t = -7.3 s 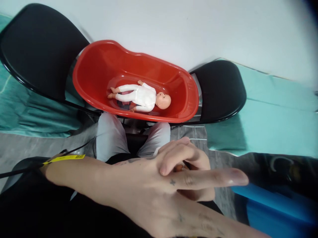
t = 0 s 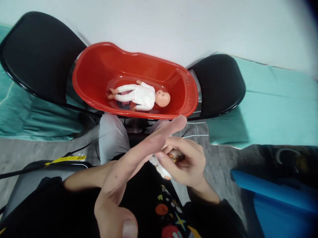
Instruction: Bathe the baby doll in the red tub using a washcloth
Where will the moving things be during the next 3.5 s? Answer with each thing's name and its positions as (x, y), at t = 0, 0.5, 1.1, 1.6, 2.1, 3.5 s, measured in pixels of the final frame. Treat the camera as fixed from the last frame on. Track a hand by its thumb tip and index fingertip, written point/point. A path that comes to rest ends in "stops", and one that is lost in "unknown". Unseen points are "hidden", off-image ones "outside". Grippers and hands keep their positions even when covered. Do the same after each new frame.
white washcloth: (163, 167) (163, 166) (167, 165) (154, 157) (154, 150) (151, 148)
right hand: (156, 150)/(156, 147) (156, 152)/(153, 147) (174, 145)/(168, 157) (157, 148)/(144, 141) (157, 146)/(146, 143) (155, 148)/(145, 143)

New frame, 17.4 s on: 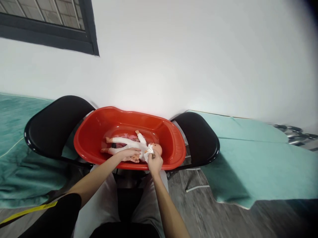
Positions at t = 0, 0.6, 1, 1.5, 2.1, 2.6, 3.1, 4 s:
white washcloth: (150, 152) (144, 149) (146, 149) (150, 151) (147, 150) (152, 153) (152, 157) (148, 154)
left hand: (142, 154)/(143, 153) (143, 149)/(145, 147) (146, 149)/(145, 148) (147, 151)/(145, 148) (143, 155)/(147, 150) unknown
right hand: (151, 154)/(151, 149) (144, 149)/(143, 147) (146, 150)/(144, 146) (151, 151)/(152, 147) (146, 151)/(147, 146) (157, 150)/(155, 146) (156, 152)/(154, 149) (148, 150)/(149, 146)

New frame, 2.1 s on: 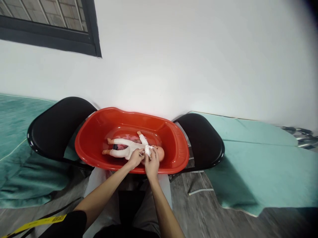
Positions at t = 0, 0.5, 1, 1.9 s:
white washcloth: (149, 151) (154, 155) (154, 159) (150, 156)
right hand: (147, 153)/(149, 148) (159, 152)/(157, 148) (158, 154)/(156, 151) (150, 152)/(150, 148)

